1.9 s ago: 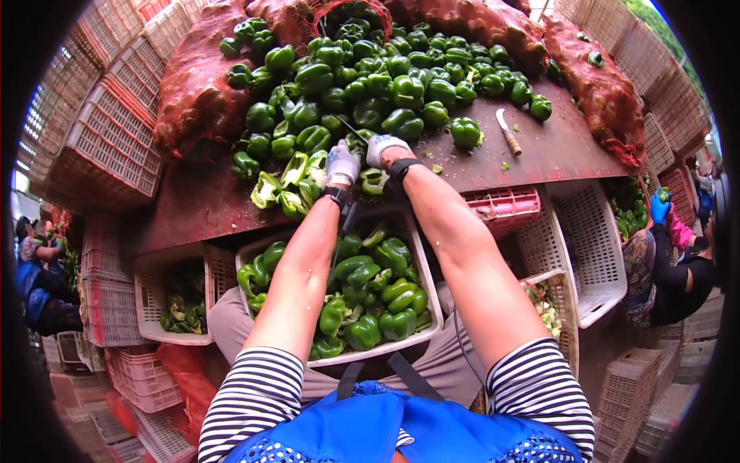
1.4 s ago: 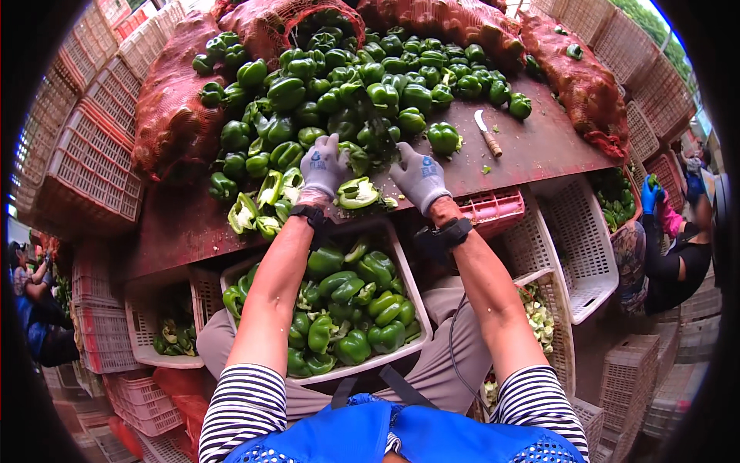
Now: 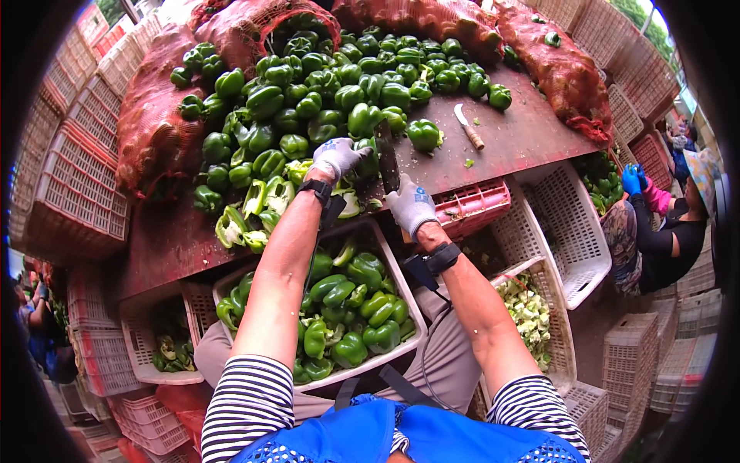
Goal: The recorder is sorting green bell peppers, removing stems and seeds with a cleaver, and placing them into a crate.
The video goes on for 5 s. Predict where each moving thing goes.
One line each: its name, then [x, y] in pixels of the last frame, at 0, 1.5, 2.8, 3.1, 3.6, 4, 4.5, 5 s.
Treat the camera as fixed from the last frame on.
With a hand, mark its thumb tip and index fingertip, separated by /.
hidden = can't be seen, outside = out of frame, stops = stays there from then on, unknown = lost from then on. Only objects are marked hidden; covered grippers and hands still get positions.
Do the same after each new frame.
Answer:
cleaver with wooden handle: [387, 162] [403, 139] [179, 251] [176, 253] [176, 199] [184, 199] [134, 184] [175, 147]
small green bell pepper: hidden [369, 114] [182, 254] [179, 255] [180, 247] stops
left hand: [367, 148]/[348, 150] [377, 121]/[359, 99] [184, 255]/[178, 254] [178, 253]/[175, 251] [176, 247]/[174, 247] stops
right hand: [388, 194]/[396, 187] [401, 186]/[406, 181] [198, 277]/[203, 266] [191, 271]/[196, 256] [190, 218]/[197, 211] [195, 213]/[202, 208] [157, 191]/[150, 184] [199, 159]/[202, 151]

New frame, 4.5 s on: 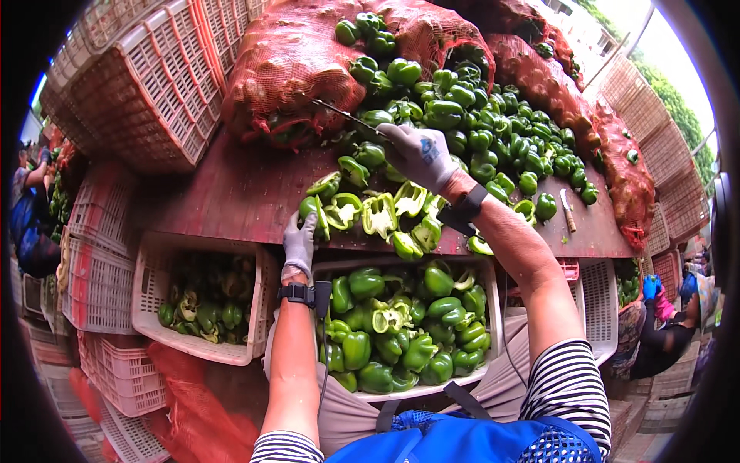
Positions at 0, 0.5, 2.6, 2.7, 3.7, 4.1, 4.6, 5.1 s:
cleaver with wooden handle: [347, 116] [380, 107] [449, 123] [439, 127] [411, 140] [418, 153] [429, 145] [570, 198]
right hand: [383, 147]/[379, 133] [410, 139]/[411, 132] [442, 152]/[445, 150] [440, 157]/[443, 154] [408, 177]/[414, 166] [414, 178]/[420, 174] [428, 172]/[426, 166] [570, 215]/[572, 210]

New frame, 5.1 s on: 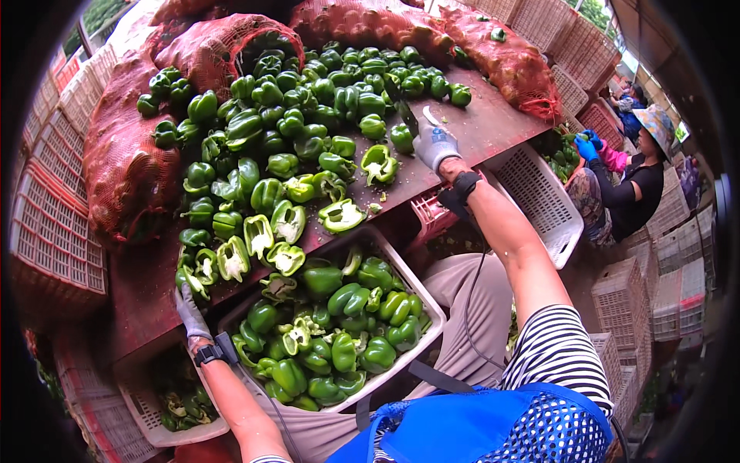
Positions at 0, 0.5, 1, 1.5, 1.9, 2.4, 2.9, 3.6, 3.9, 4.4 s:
cleaver with wooden handle: [407, 116] [379, 99] [373, 129] [376, 91] [374, 75] [372, 55] [385, 105] [354, 134] [335, 118] [318, 136]
right hand: [416, 132]/[419, 126] [401, 124]/[402, 117] [396, 137]/[394, 137] [386, 114]/[389, 108] [344, 118]/[346, 116] [384, 76]/[385, 67] [398, 114]/[397, 110] [373, 146]/[373, 141] [355, 124]/[353, 118] [336, 137]/[333, 136]

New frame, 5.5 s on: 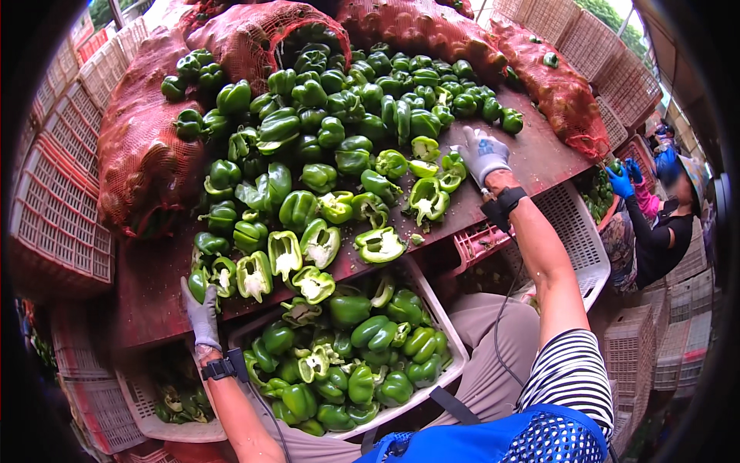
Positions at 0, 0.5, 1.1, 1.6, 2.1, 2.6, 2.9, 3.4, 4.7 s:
cleaver with wooden handle: [467, 156] [484, 175] stops
green pepper half: [402, 120] [398, 111] [386, 158] [305, 340] [337, 379] [361, 419] [360, 401] [359, 393] hidden
left hand: [207, 283]/[183, 273] [188, 276]/[187, 267] [221, 292]/[187, 281] [313, 351]/[273, 321] [347, 403]/[324, 370] [359, 447]/[365, 417] [363, 420]/[360, 399] [358, 412]/[354, 390] [306, 383]/[287, 370]
right hand: [458, 145]/[463, 130] [399, 117]/[397, 100] [401, 162]/[401, 125] [326, 351]/[293, 336] [352, 390]/[351, 373] [374, 427]/[371, 413] [369, 409]/[373, 392] [364, 369]/[354, 357] [557, 314]/[560, 295]

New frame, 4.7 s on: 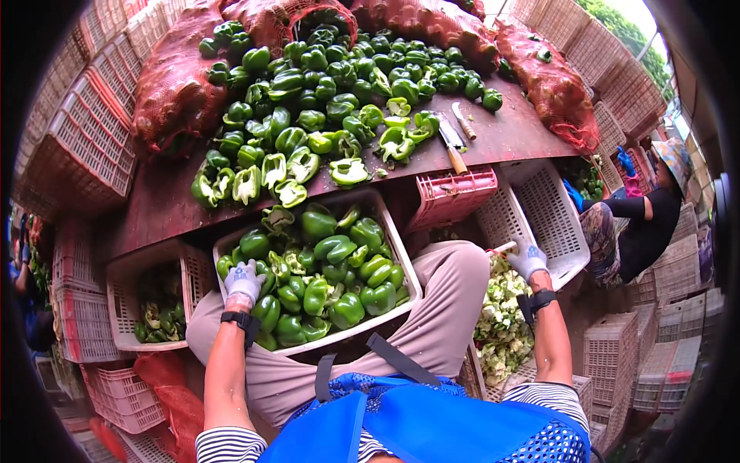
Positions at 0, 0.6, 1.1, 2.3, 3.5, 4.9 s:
green pepper half: [405, 91] [376, 76] [248, 190] [327, 291] hidden hidden
left hand: [261, 276]/[249, 263] [261, 268]/[248, 252] [228, 228]/[242, 201] [320, 302]/[315, 271] [392, 264]/[387, 240] [386, 236]/[385, 213]
right hand: [507, 256]/[512, 239] [371, 77]/[379, 76] [275, 203]/[266, 190] [471, 228]/[463, 223] [510, 313]/[512, 311] [393, 82]/[399, 77]

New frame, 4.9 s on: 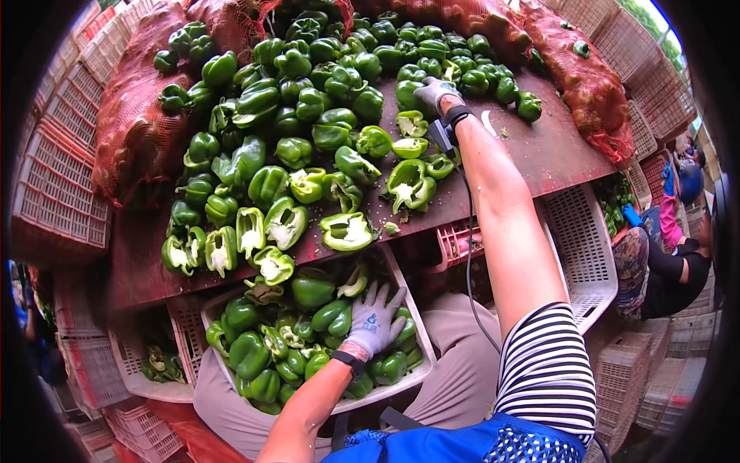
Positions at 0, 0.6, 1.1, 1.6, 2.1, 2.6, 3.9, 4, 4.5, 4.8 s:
green pepper half: [416, 96] [398, 88] [289, 370] [295, 428] [311, 392] [295, 390] hidden hidden hidden hidden
pale pepper core with stem: hidden hidden hidden hidden hidden hidden [542, 385] [549, 359] [561, 364] hidden
left hand: [406, 318]/[407, 286] [401, 328]/[398, 296] [263, 355]/[287, 337] [273, 403]/[286, 406] [299, 393]/[303, 382] [292, 380]/[297, 373] [394, 303]/[382, 272] [396, 301]/[382, 271] [426, 338]/[416, 318] [363, 338]/[354, 321]
right hand: [423, 90]/[430, 80] [406, 84]/[401, 79] [265, 377]/[293, 339] [295, 444]/[279, 429] [301, 385]/[303, 376] [321, 408]/[296, 403] [556, 386]/[543, 371] [565, 355]/[544, 356] [554, 369]/[563, 355] [544, 386]/[554, 373]

